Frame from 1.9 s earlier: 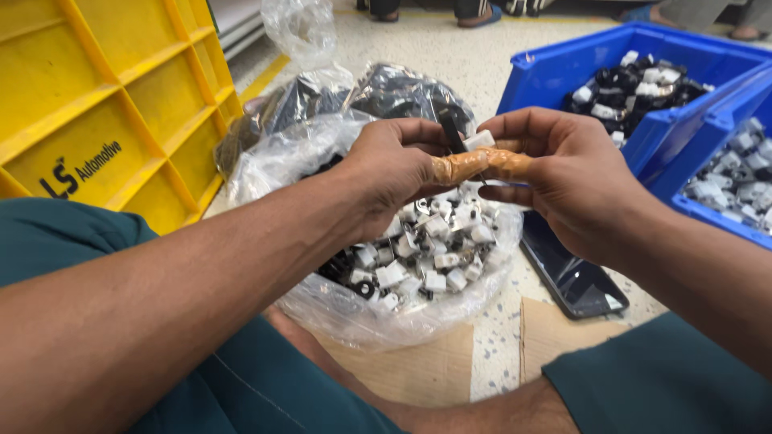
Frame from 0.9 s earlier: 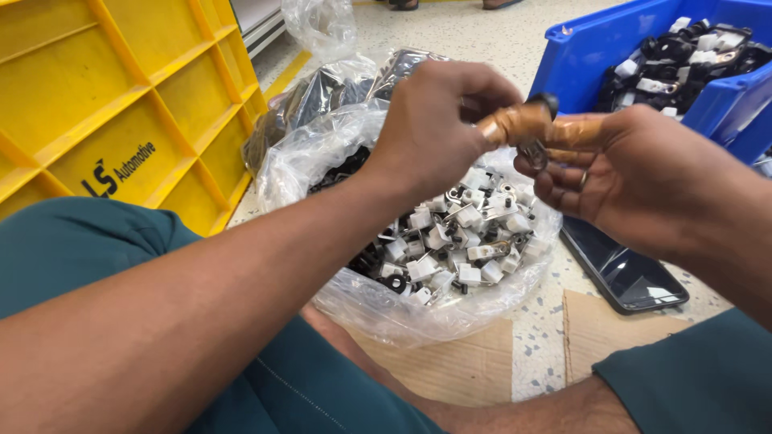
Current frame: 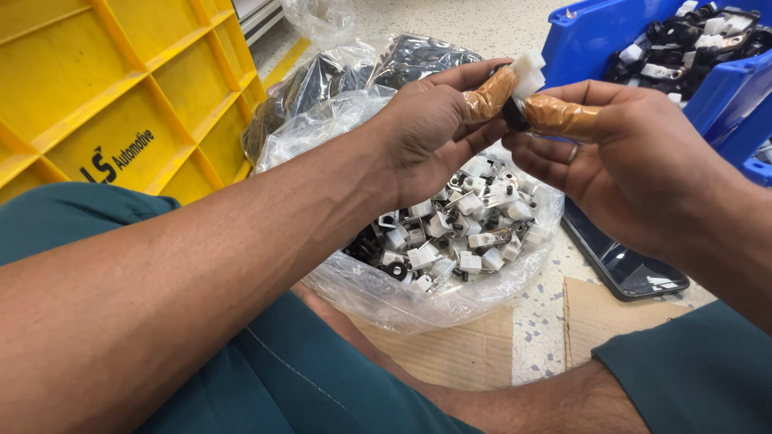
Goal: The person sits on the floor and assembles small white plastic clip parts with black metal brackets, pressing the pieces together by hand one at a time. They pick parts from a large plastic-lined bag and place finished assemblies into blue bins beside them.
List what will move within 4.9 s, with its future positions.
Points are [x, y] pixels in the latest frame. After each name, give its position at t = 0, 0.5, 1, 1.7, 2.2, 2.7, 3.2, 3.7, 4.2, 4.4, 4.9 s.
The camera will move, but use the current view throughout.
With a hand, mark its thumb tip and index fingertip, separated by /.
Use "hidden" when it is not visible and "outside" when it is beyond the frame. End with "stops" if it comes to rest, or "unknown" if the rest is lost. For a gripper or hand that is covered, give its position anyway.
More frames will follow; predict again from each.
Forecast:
white plastic clip with metal tab: [526, 72] [535, 106] [551, 97] [563, 131] [529, 104] [494, 100] [514, 107] [529, 109] [509, 102] [598, 11] hidden
black oblong bracket: [513, 111] [529, 134] [540, 124] [550, 157] [511, 121] [524, 134] [543, 143] [556, 148] [532, 134] [599, 44] hidden
left hand: [497, 94]/[513, 66] [522, 102]/[535, 114] [537, 78]/[548, 94] [543, 113]/[552, 121] [505, 77]/[512, 118] [515, 115]/[523, 127] [522, 122]/[536, 139] [541, 133]/[545, 133] [520, 129]/[504, 89] [483, 101]/[474, 87] [399, 255]/[398, 249]
right hand: [552, 104]/[529, 102] [578, 79]/[542, 86] [582, 83]/[549, 80] [562, 77]/[520, 93] [542, 88]/[517, 115] [534, 95]/[508, 122] [547, 104]/[527, 109] [551, 102]/[521, 102] [575, 90]/[541, 118] [626, 50]/[596, 61] [438, 271]/[419, 251]

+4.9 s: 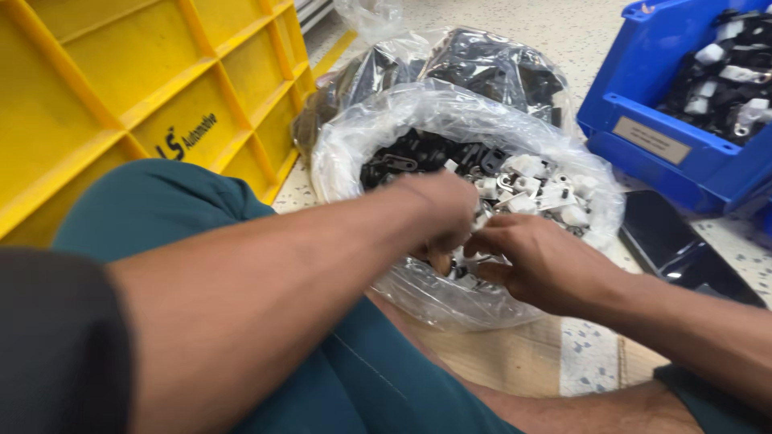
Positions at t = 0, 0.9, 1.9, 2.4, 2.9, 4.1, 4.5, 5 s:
white plastic clip with metal tab: hidden [603, 103] [623, 140] outside hidden [568, 42] [655, 117] [660, 196]
black oblong bracket: hidden [568, 96] [576, 120] [770, 109] hidden hidden hidden [613, 196]
left hand: [440, 253]/[439, 247] [540, 107]/[553, 70] [597, 140]/[607, 146] outside outside [586, 43]/[575, 28] [619, 134]/[645, 103] [625, 217]/[661, 178]
right hand: [481, 272]/[462, 251] [639, 122]/[625, 118] [658, 163]/[630, 148] outside [552, 340]/[493, 281] outside outside [693, 212]/[687, 183]

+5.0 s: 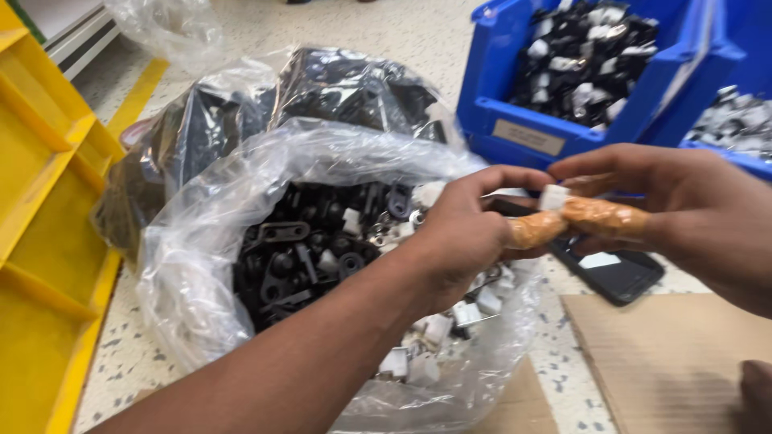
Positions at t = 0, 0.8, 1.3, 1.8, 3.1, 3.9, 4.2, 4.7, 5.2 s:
white plastic clip with metal tab: [554, 199] [565, 190] [572, 164] [548, 162] [557, 195] [580, 187] [593, 199] [594, 203] [510, 181]
black oblong bracket: [519, 210] [536, 181] [555, 179] [534, 186] [559, 220] [577, 212] [589, 223] [588, 227] [502, 197]
left hand: [539, 230]/[551, 182] [522, 197]/[531, 192] [521, 169]/[521, 173] [512, 204]/[521, 179] [524, 187]/[535, 194] [549, 177]/[562, 184] [565, 181]/[575, 189] [560, 187]/[574, 193] [528, 201]/[520, 188]
right hand: [583, 207]/[564, 178] [591, 203]/[563, 186] [598, 188]/[572, 174] [570, 186]/[561, 166] [588, 164]/[558, 181] [574, 145]/[536, 158] [592, 148]/[560, 161] [583, 149]/[551, 155] [571, 175]/[547, 187]

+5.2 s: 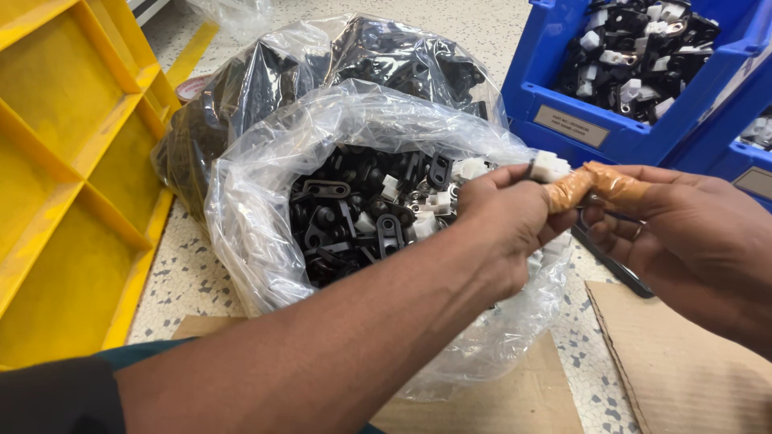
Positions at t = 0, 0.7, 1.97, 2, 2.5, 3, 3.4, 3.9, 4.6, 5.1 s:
white plastic clip with metal tab: [549, 168] [582, 163] [570, 160] [568, 158] [635, 39] hidden hidden hidden hidden hidden
black oblong bracket: [539, 183] [605, 203] [588, 206] [587, 203] [624, 76] hidden hidden hidden hidden hidden
white plastic clip with metal tab: hidden hidden hidden hidden hidden [468, 170] [508, 132] [532, 118] [576, 139] [572, 118]
black oblong bracket: hidden hidden hidden hidden hidden hidden [465, 140] [498, 117] [565, 103] [555, 144]
left hand: [567, 187]/[559, 175] [591, 186]/[600, 188] [579, 183]/[577, 192] [575, 179]/[573, 190] [465, 140]/[462, 141] [445, 161]/[422, 142] [456, 126]/[457, 139] [509, 110]/[516, 120] [525, 116]/[539, 92] [539, 148]/[548, 142]
right hand: [613, 167]/[585, 178] [614, 165]/[591, 164] [607, 151]/[583, 146] [609, 147]/[582, 148] [635, 115]/[607, 108] [473, 185]/[483, 162] [520, 145]/[513, 119] [534, 134]/[532, 105] [598, 125]/[570, 122] [590, 141]/[573, 120]

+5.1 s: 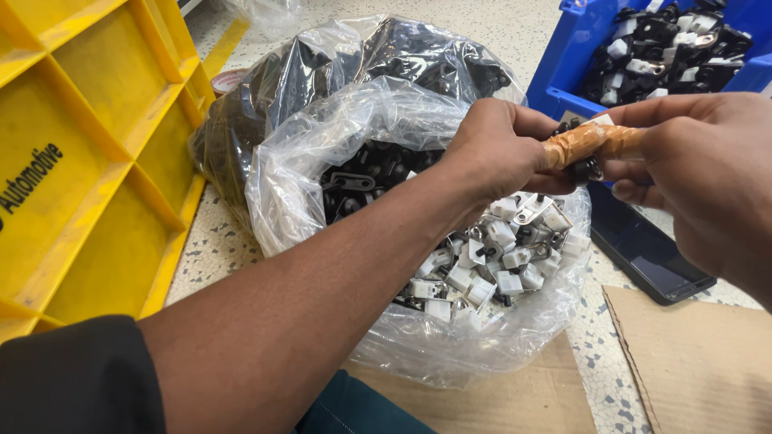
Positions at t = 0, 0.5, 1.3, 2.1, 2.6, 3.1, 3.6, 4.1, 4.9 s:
white plastic clip with metal tab: [598, 124] [595, 140] [605, 146] [638, 159] [632, 170] [609, 186] [560, 121] [567, 126] [606, 147]
black oblong bracket: [579, 149] [588, 159] [605, 167] [625, 184] [621, 195] [592, 208] [588, 146] [593, 161] [630, 184]
left hand: [563, 152]/[572, 147] [574, 127]/[580, 135] [578, 128]/[593, 142] [618, 138]/[634, 157] [617, 149]/[623, 165] [605, 152]/[597, 173] [575, 140]/[578, 139] [586, 149]/[598, 157] [617, 172]/[629, 168]
right hand: [616, 148]/[598, 126] [640, 131]/[618, 117] [633, 112]/[605, 136] [641, 145]/[605, 125] [622, 120]/[577, 132] [621, 145]/[588, 160] [647, 117]/[602, 148] [613, 134]/[587, 150] [636, 144]/[606, 143]

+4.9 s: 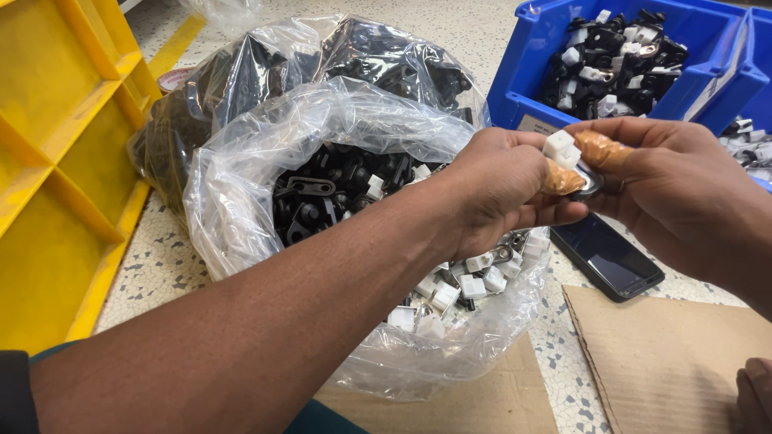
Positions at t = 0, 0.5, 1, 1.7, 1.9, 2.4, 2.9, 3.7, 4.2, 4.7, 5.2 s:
white plastic clip with metal tab: [561, 149] [542, 139] hidden hidden hidden hidden hidden hidden hidden hidden hidden
black oblong bracket: [584, 186] [561, 177] hidden hidden hidden hidden hidden hidden hidden hidden hidden
white plastic clip with metal tab: hidden hidden hidden [507, 180] [521, 164] [507, 152] [520, 133] [505, 147] [520, 132] [505, 129] [505, 163]
black oblong bracket: hidden hidden hidden hidden hidden [480, 166] [465, 127] [480, 136] [499, 143] [486, 158] [498, 185]
left hand: [571, 174]/[583, 170] [552, 161]/[550, 166] [375, 200]/[373, 180] [434, 173]/[436, 163] [444, 178]/[444, 154] [467, 157]/[476, 161] [466, 153]/[472, 136] [470, 156]/[485, 142] [466, 143]/[471, 139] [478, 161]/[484, 145] [486, 145]/[499, 164]
right hand: [588, 147]/[561, 146] [578, 143]/[556, 146] [469, 180]/[475, 163] [499, 199]/[498, 173] [511, 186]/[514, 151] [506, 175]/[490, 147] [528, 152]/[519, 126] [514, 167]/[502, 147] [535, 152]/[521, 138] [515, 156]/[513, 135] [535, 134]/[517, 130]

